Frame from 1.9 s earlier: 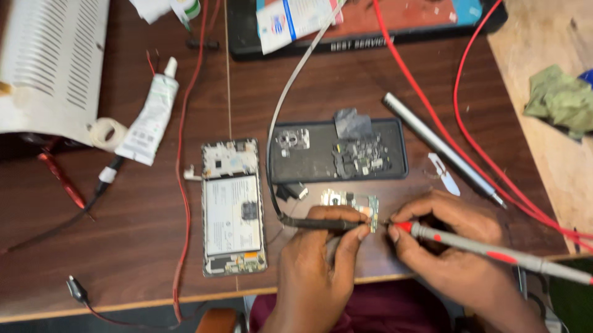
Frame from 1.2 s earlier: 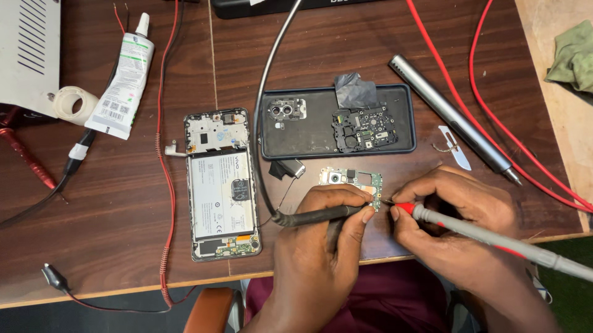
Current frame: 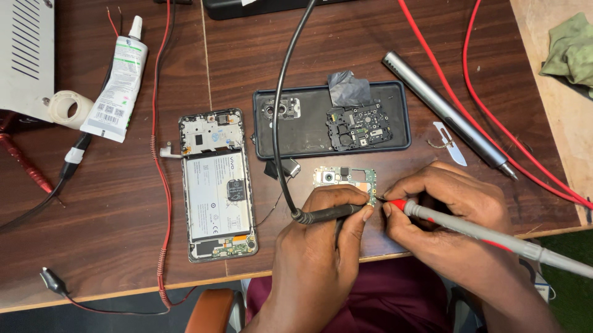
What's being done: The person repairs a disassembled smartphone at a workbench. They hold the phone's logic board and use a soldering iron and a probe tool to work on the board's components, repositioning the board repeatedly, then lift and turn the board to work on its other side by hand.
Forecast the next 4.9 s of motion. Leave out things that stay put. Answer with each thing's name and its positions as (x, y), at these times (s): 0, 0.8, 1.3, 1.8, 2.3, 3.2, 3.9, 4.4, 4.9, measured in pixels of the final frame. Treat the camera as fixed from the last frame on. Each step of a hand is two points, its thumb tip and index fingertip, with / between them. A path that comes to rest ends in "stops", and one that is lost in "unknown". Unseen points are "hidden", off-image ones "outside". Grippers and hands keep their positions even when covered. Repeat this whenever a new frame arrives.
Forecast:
grey and red multimeter probe: (477, 231) (476, 235) (476, 233) (475, 235) (473, 235) (483, 127) (460, 134) (464, 133) (468, 136)
right hand: (389, 208)/(396, 194) (387, 212)/(393, 196) (386, 209)/(393, 193) (384, 209)/(393, 193) (385, 210)/(392, 194) (401, 166)/(393, 169) (382, 179)/(377, 179) stops

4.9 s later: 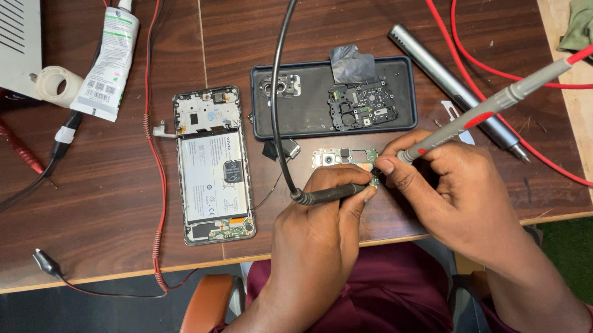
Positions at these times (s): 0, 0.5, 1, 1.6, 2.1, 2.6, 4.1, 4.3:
green phone logic board: (347, 162) (347, 162) (347, 162) (347, 162) (347, 162) (350, 176) (347, 175) (344, 172)
black multimeter probe: (334, 192) (333, 193) (310, 169) (382, 78) (481, 102) stops
grey and red multimeter probe: (479, 114) (478, 114) (556, 66) (537, 63) (534, 64) (531, 71) stops
left hand: (365, 194)/(360, 182) (365, 193)/(360, 181) (358, 186)/(342, 151) (376, 154)/(361, 103) (349, 186)/(337, 140) (358, 200)/(333, 159) (367, 197)/(371, 137) (369, 193)/(370, 132)
right hand: (388, 165)/(384, 162) (387, 167)/(384, 164) (494, 120)/(493, 151) (537, 89)/(562, 88) (510, 112)/(541, 92) (380, 195)/(391, 149) (374, 186)/(382, 166) (370, 180)/(373, 163)

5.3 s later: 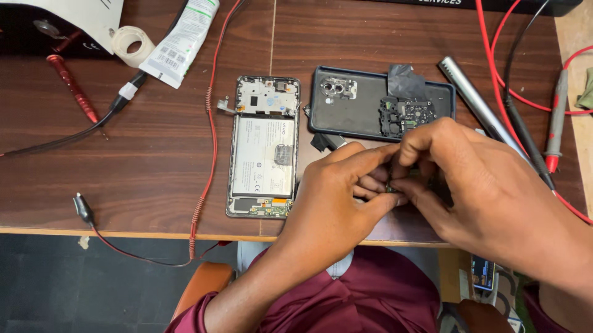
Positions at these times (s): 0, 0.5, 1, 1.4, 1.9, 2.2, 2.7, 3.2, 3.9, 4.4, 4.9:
green phone logic board: (393, 183) (408, 171) (400, 173) (400, 178) (397, 179) (401, 181) (407, 178) (419, 172) (422, 161) stops
small camera module: hidden (419, 95) (394, 102) stops
small camera module: hidden (399, 161) hidden hidden hidden hidden (400, 165) (424, 117) hidden hidden hidden
left hand: (399, 199)/(404, 144) (400, 197)/(393, 147) (399, 198)/(390, 149) (397, 197)/(391, 154) (397, 198)/(389, 154) (398, 196)/(390, 152) (398, 195)/(394, 151) (398, 199)/(395, 150) (397, 196)/(385, 151) (390, 192)/(376, 167) (382, 186)/(372, 167)
right hand: (404, 188)/(416, 154) (417, 122)/(446, 77) (409, 168)/(425, 140) (406, 175)/(413, 140) (404, 170)/(410, 141) (409, 168)/(418, 145) (410, 172)/(423, 148) (424, 129)/(449, 87) (414, 175)/(450, 164) (409, 174)/(462, 172) (403, 176)/(451, 175)

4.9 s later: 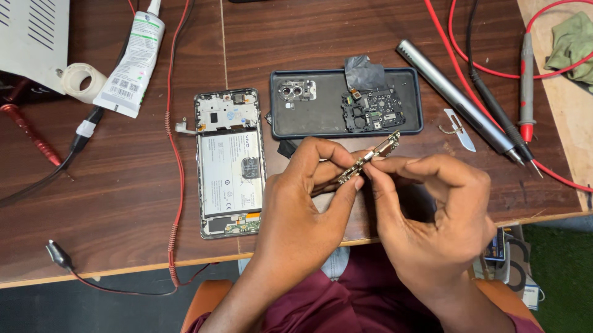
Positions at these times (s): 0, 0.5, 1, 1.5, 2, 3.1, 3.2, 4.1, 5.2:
green phone logic board: (369, 159) (371, 160) (372, 161) (370, 156) (368, 155) (372, 163) (370, 157) (299, 121) (111, 121)
black speaker module with thin wire: (288, 148) (288, 148) (288, 148) (288, 148) (288, 148) (288, 148) (288, 148) hidden (281, 130)
large square camera module: hidden hidden (375, 169) (365, 170) (368, 169) (378, 177) (380, 185) (358, 98) (358, 98)
left hand: (358, 181)/(344, 163) (359, 182)/(347, 162) (360, 183)/(350, 161) (358, 178)/(346, 151) (359, 175)/(350, 151) (363, 179)/(357, 157) (359, 176)/(352, 152) (293, 154)/(259, 134) (116, 163)/(69, 148)
right hand: (377, 168)/(420, 160) (374, 173)/(425, 161) (374, 170)/(436, 164) (381, 172)/(426, 152) (370, 176)/(388, 153) (369, 173)/(392, 168) (371, 177)/(394, 172) (387, 142)/(392, 125) (290, 145)/(299, 132)

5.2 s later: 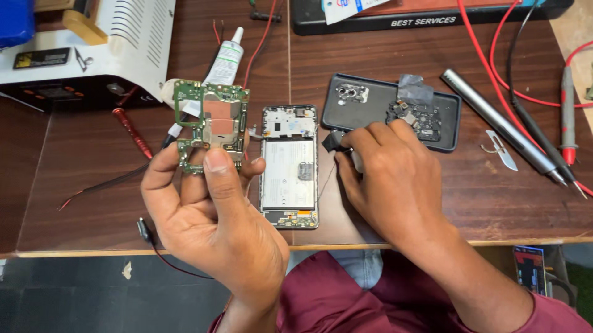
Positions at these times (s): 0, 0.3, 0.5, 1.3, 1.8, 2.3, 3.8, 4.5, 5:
green phone logic board: (212, 126) (202, 124) (205, 121) (202, 125) (197, 132) (403, 171) (413, 177) (408, 173) (404, 177)
dark phone back case holding parts: (392, 113) (392, 113) (392, 113) (389, 108) (344, 83) stops
scalpel blade: (501, 150) (501, 150) (501, 150) (501, 150) (501, 150) (497, 141) (475, 153) (475, 153) (472, 161)
black speaker module with thin wire: (337, 142) (338, 150) (328, 171) (267, 181) stops
large square camera module: (409, 117) (409, 117) (409, 117) (409, 117) (359, 94) (350, 99) stops
left hand: (213, 159)/(178, 145) (204, 159)/(177, 151) (205, 156)/(177, 148) (206, 154)/(175, 151) (195, 158)/(163, 155) (383, 185)/(376, 148) (395, 184)/(395, 154) (394, 181)/(393, 152) (403, 187)/(390, 155)
right hand: (340, 158)/(350, 146) (351, 167)/(362, 159) (347, 183)/(355, 176) (426, 147)/(454, 84) (362, 141)/(390, 100) (512, 156)/(514, 142) (458, 193)/(460, 184) (489, 105)/(498, 87) (499, 173)/(493, 155)

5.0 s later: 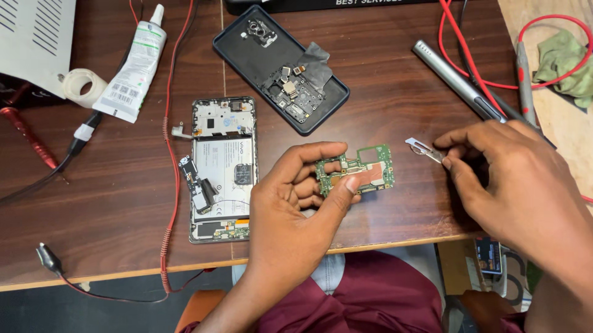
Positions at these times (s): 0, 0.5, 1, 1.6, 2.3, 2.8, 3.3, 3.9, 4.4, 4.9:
green phone logic board: (356, 172) (358, 174) (358, 173) (357, 174) (342, 183) stops
scalpel blade: (426, 151) (426, 160) (417, 161) (464, 157) (414, 173) (379, 183) (370, 186) stops
left hand: (354, 184)/(341, 148) (352, 185)/(340, 150) (354, 184)/(340, 150) (354, 185)/(341, 150) (349, 191)/(354, 182) (354, 193)/(356, 176) (348, 192)/(349, 170) (349, 192)/(352, 174) stops
right hand: (453, 162)/(448, 143) (453, 164)/(453, 150) (442, 173)/(448, 159) (477, 161)/(481, 153) (437, 195)/(437, 189) (394, 189)/(393, 178) (383, 188)/(385, 180) (379, 188)/(378, 178) (381, 188)/(378, 178) (383, 189)/(385, 181)

